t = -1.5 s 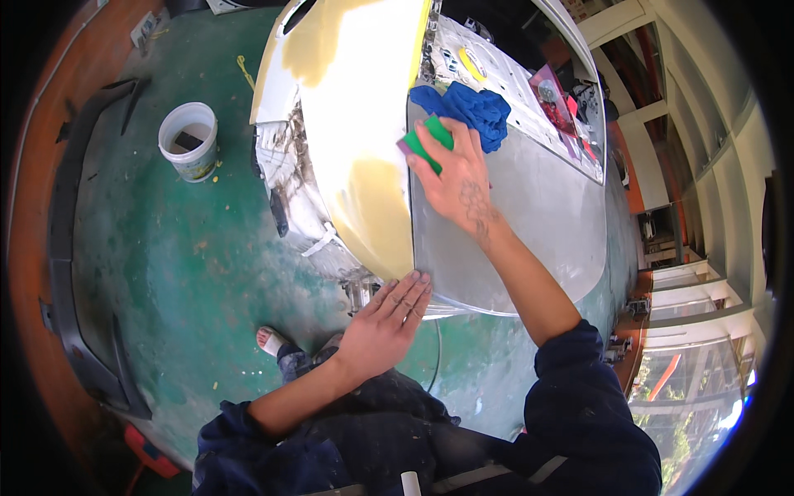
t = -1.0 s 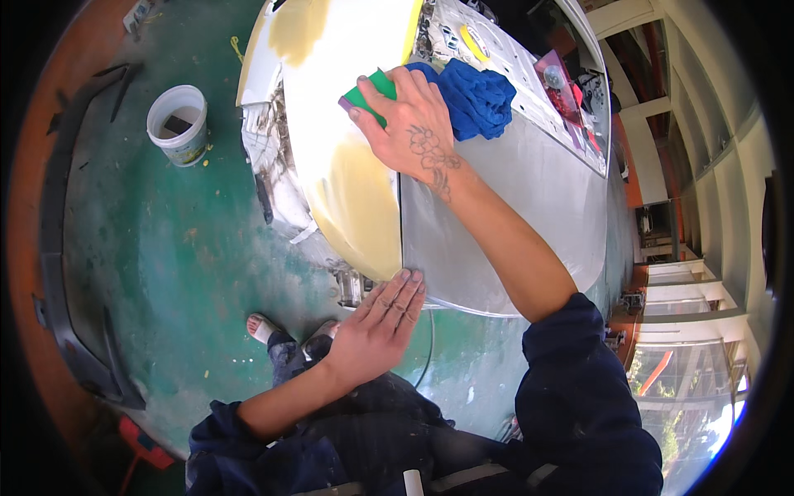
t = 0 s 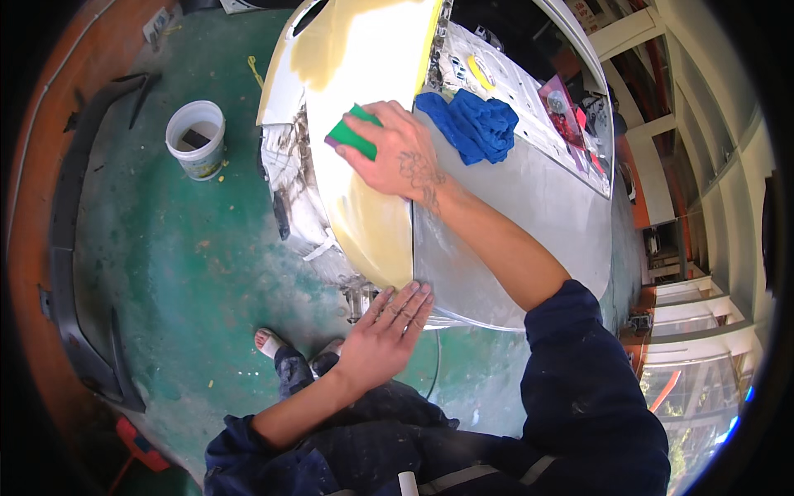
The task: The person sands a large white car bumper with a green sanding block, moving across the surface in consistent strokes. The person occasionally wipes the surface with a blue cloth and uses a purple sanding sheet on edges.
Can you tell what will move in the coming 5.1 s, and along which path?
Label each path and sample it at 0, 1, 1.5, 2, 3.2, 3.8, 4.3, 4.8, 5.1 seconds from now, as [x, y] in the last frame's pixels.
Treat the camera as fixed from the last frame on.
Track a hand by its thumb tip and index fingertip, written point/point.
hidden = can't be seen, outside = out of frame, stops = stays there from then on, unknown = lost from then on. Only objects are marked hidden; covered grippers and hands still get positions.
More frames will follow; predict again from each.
green sanding block with purple sandpaper: [359, 134] [440, 281] [431, 194] [418, 183] [350, 266] [343, 234] [341, 207] [338, 259] [342, 243]
left hand: [408, 329]/[426, 300] [369, 322]/[365, 297] [389, 319]/[377, 294] [400, 320]/[384, 292] [425, 310]/[389, 285] [432, 306]/[395, 282] [431, 303]/[397, 281] [426, 290]/[393, 278] [430, 290]/[396, 278]
right hand: [345, 150]/[348, 121] [433, 305]/[432, 276] [422, 219]/[420, 187] [408, 210]/[409, 180] [343, 289]/[344, 264] [335, 255]/[334, 224] [331, 228]/[332, 193] [333, 278]/[326, 250] [334, 253]/[331, 220]

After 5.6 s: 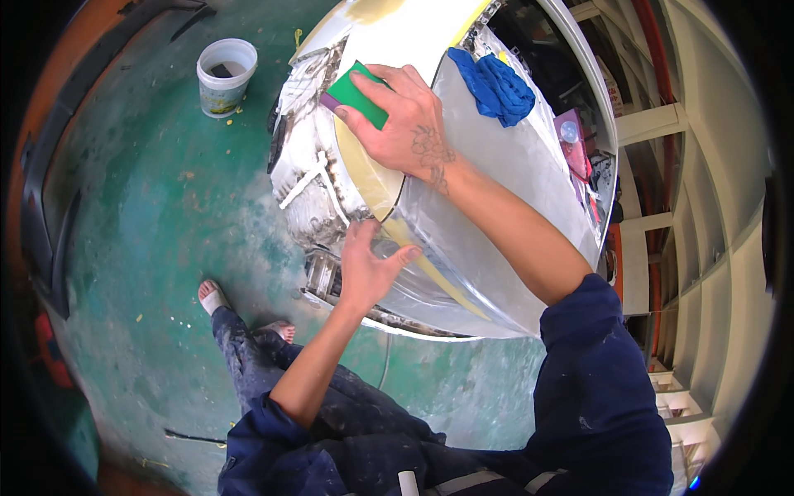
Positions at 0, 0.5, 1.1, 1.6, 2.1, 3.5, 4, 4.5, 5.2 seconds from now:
green sanding block with purple sandpaper: [360, 98] [328, 164] [519, 176] [516, 338] [439, 261] [469, 161] [292, 429] [255, 378] [178, 291]
left hand: [413, 253]/[383, 229] [401, 262]/[371, 233] [359, 229]/[360, 180] [417, 111]/[416, 70] [356, 312]/[364, 251] [341, 141]/[373, 110] [345, 315]/[405, 295] [375, 130]/[422, 111] [344, 201]/[386, 229]
right hand: [340, 123]/[355, 85] [319, 192]/[321, 145] [505, 186]/[526, 152] [526, 332]/[531, 311] [406, 274]/[451, 227] [497, 135]/[489, 154] [329, 425]/[314, 421] [288, 377]/[287, 377] [205, 302]/[219, 311]

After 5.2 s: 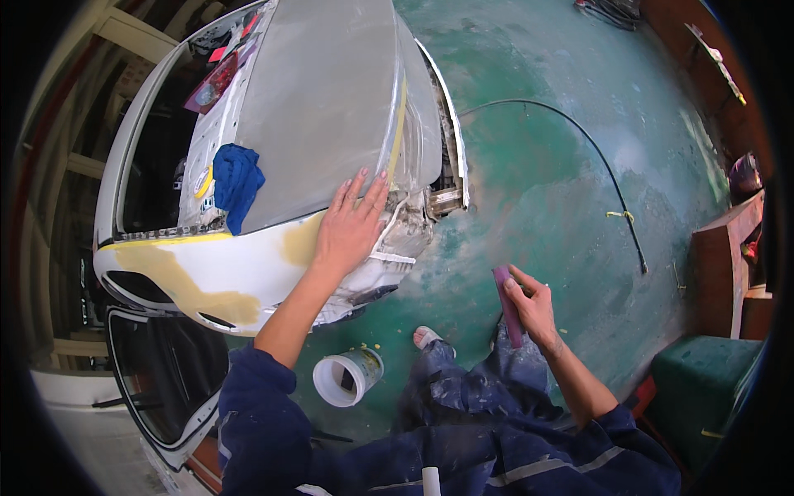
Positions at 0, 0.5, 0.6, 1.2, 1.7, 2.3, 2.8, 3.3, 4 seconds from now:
green sanding block with purple sandpaper: [509, 305] [374, 254] [358, 261] [373, 229] [356, 258] [351, 254] [360, 243] [370, 230] [361, 247]
left hand: [382, 226]/[384, 187] [324, 231]/[317, 182] [320, 234]/[315, 182] [321, 229]/[320, 179] [323, 230]/[323, 183] [321, 229]/[322, 184] [318, 229]/[318, 182] [318, 231]/[319, 183] [313, 228]/[314, 178]
right hand: [505, 282]/[508, 268] [355, 265]/[377, 237] [339, 269]/[359, 245] [351, 237]/[372, 212] [324, 261]/[346, 243] [326, 257]/[351, 238] [341, 246]/[367, 226] [353, 231]/[375, 209] [344, 249]/[363, 230]

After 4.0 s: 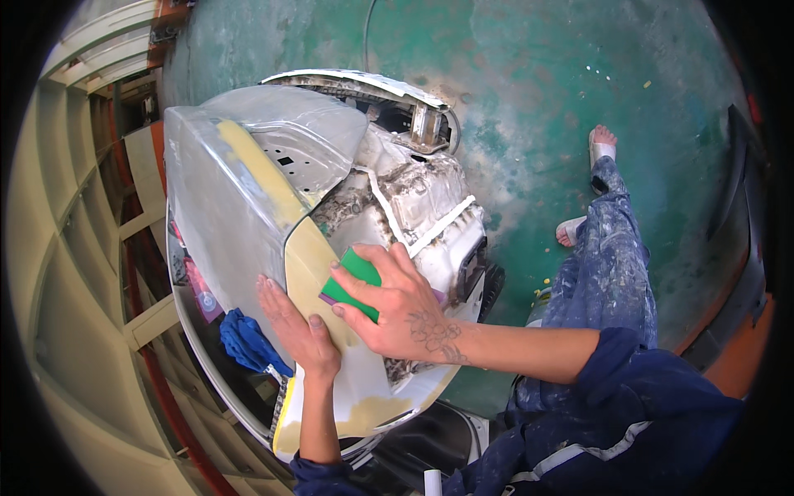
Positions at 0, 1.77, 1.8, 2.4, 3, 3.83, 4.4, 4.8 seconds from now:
green sanding block with purple sandpaper: [357, 285] [255, 148] [252, 140] [262, 145] [262, 126] [261, 129] [262, 122] [264, 130]
blue cloth: [251, 343] [202, 196] [202, 198] [204, 198] [208, 179] [201, 173] stops
left hand: [315, 314]/[271, 280] [217, 176]/[182, 167] [216, 176]/[182, 168] [213, 180]/[205, 174] [214, 164]/[205, 157] [207, 158]/[199, 150] stops
right hand: [345, 306]/[337, 272] [238, 156]/[241, 134] [238, 152]/[240, 130] [249, 158]/[249, 136] [248, 126]/[253, 113] [247, 128]/[254, 120] [249, 118]/[257, 113] [251, 129]/[257, 122]

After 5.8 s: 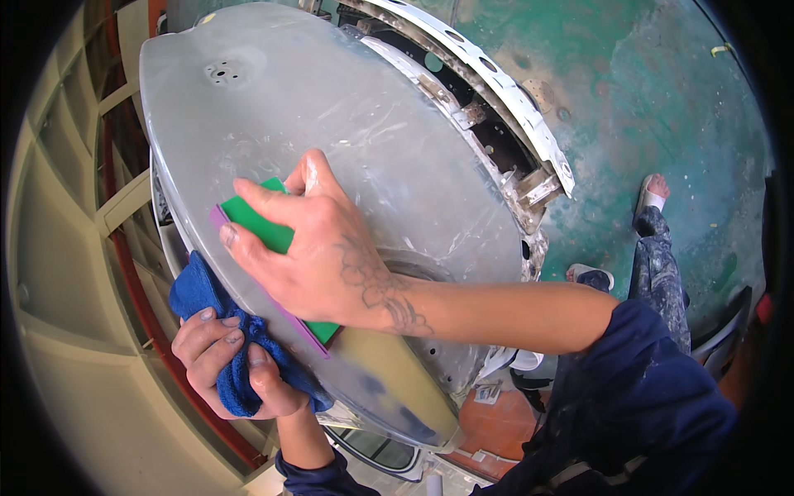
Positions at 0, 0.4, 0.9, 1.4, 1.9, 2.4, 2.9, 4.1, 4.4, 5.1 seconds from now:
green sanding block with purple sandpaper: [270, 239] [270, 196] [293, 181] [343, 240] [337, 209] [343, 221] [362, 263] [329, 318] [233, 175] [232, 173]
blue cloth: [238, 332] [239, 330] [242, 330] [234, 328] [236, 325] [233, 327] [235, 327] [210, 324] [224, 329] [225, 332]
left hand: [257, 356]/[231, 338] [257, 353]/[233, 339] [258, 352]/[232, 335] [253, 354]/[228, 336] [254, 350]/[230, 335] [255, 354]/[229, 338] [253, 355]/[229, 336] [215, 320]/[144, 287] [240, 352]/[149, 314] [256, 364]/[169, 317]
right hand: [229, 218]/[252, 169] [234, 156]/[255, 134] [265, 161]/[277, 149] [314, 241]/[316, 204] [311, 212]/[311, 175] [315, 213]/[315, 175] [334, 265]/[329, 225] [315, 354]/[292, 304] [218, 193]/[218, 153] [215, 201]/[215, 145]

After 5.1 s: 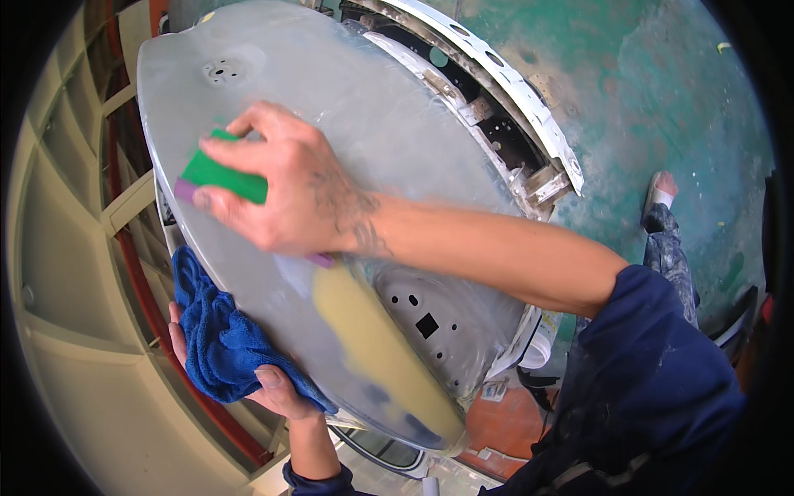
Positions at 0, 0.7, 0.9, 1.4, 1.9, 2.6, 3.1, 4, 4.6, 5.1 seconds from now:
green sanding block with purple sandpaper: [231, 177] [238, 228] [235, 155] [356, 262] [354, 249] [359, 272] [363, 270] [295, 236] [266, 227] [294, 237]
blue cloth: [228, 340] [230, 342] [228, 339] [241, 353] [245, 346] [237, 331] [232, 324] [231, 327] stops
left hand: [259, 374]/[171, 323] [262, 370]/[174, 319] [261, 367]/[174, 322] [272, 393]/[216, 369] [277, 380]/[223, 365] [267, 366]/[252, 342] [257, 352]/[236, 321] [260, 353]/[233, 320] [260, 359]/[228, 324] [255, 355]/[223, 319]
right hand: [214, 207]/[212, 149] [220, 265]/[221, 206] [218, 185]/[231, 132] [337, 285]/[327, 239] [327, 244]/[323, 202] [334, 287]/[326, 240] [335, 269]/[332, 230] [261, 229]/[275, 180] [219, 186]/[245, 155] [237, 184]/[270, 158]

